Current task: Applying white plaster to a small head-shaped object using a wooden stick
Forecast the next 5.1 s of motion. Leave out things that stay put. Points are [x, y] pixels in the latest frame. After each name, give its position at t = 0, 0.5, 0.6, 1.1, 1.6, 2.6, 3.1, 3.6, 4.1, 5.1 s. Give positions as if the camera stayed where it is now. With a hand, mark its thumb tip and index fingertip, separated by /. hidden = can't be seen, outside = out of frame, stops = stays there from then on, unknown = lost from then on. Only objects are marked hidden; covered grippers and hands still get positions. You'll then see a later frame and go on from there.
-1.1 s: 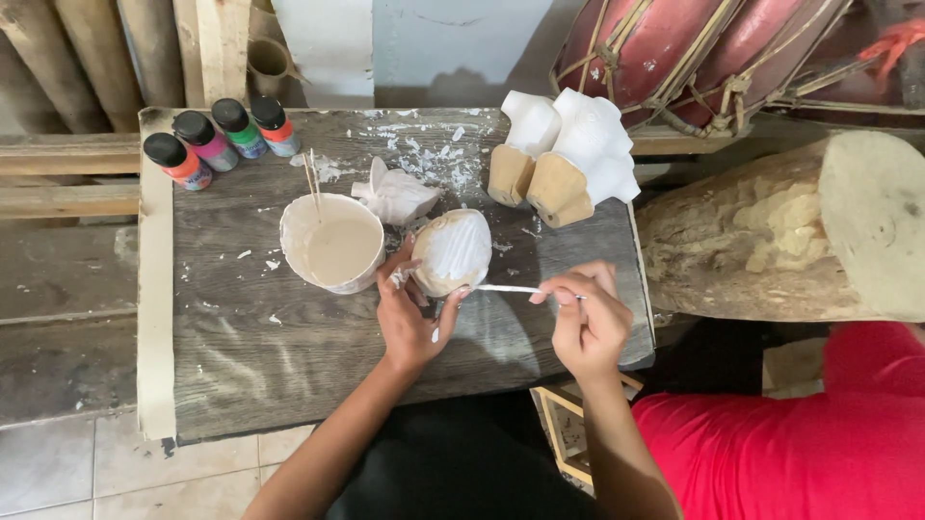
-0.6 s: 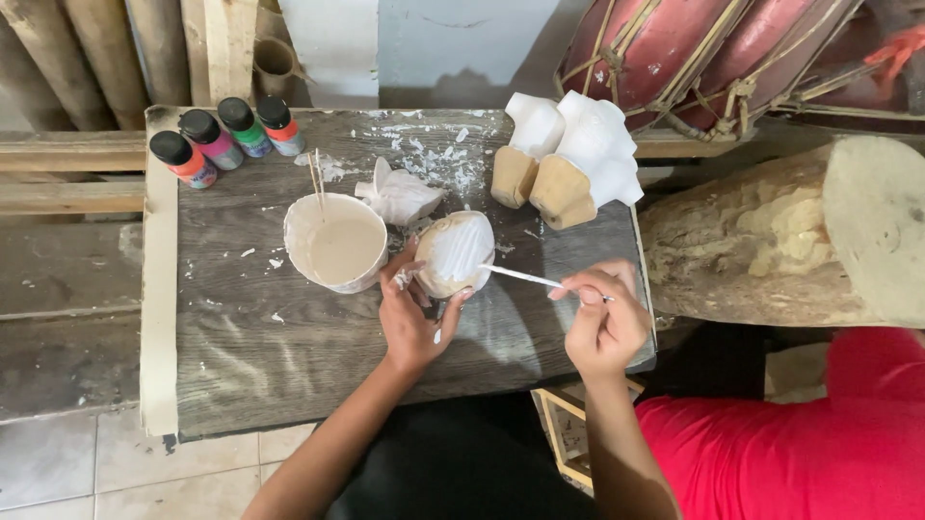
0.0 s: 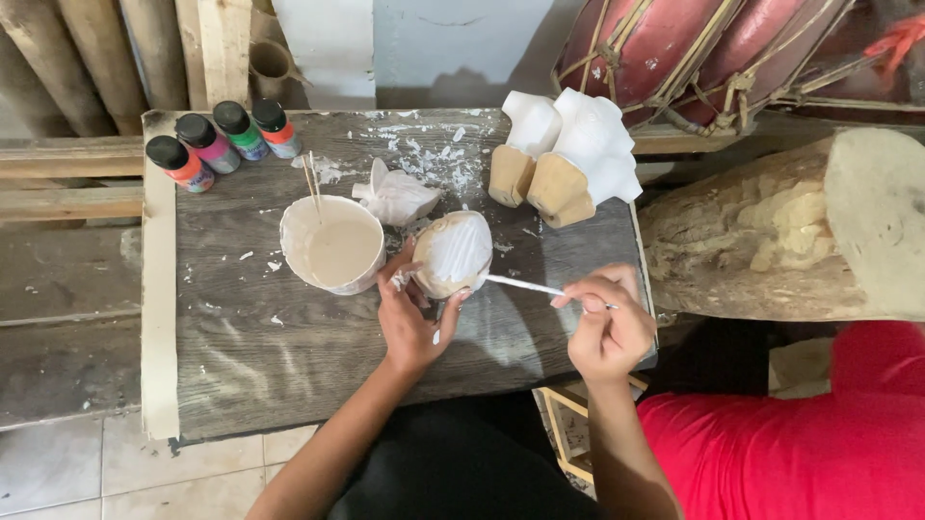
small carved head partly coated in white plaster: [452, 253] [454, 252] [453, 253] [452, 252] [454, 254] [467, 269] [469, 265] [467, 265] [451, 286] [457, 263]
thin white plaster applicator stick: [545, 289] [531, 300] [522, 302] [531, 294] [536, 288] [553, 273] [554, 273] [564, 250] [540, 234] [492, 202]
left hand: [462, 288]/[417, 269] [465, 287]/[418, 267] [463, 288]/[417, 269] [462, 287]/[416, 269] [465, 288]/[418, 270] [485, 325]/[459, 303] [454, 316]/[475, 302] [455, 313]/[471, 302] [440, 311]/[466, 297] [441, 307]/[463, 296]
right hand: [592, 293]/[562, 293] [572, 300]/[550, 305] [553, 301]/[535, 307] [570, 300]/[545, 299] [578, 287]/[552, 292] [595, 280]/[569, 283] [598, 281]/[571, 284] [632, 251]/[597, 257] [335, 248]/[331, 245] [542, 168]/[516, 189]

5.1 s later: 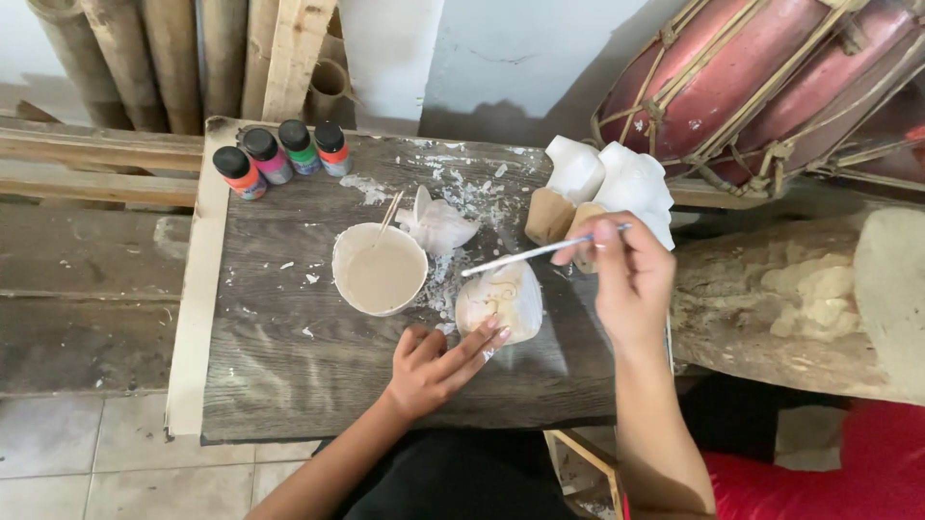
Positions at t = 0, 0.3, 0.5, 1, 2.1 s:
thin white plaster applicator stick: [543, 250] [592, 290] [593, 278] [581, 295] [584, 297]
right hand: [597, 225]/[568, 240] [655, 269]/[627, 285] [657, 267]/[625, 279] [638, 283]/[607, 294] [638, 295]/[613, 299]

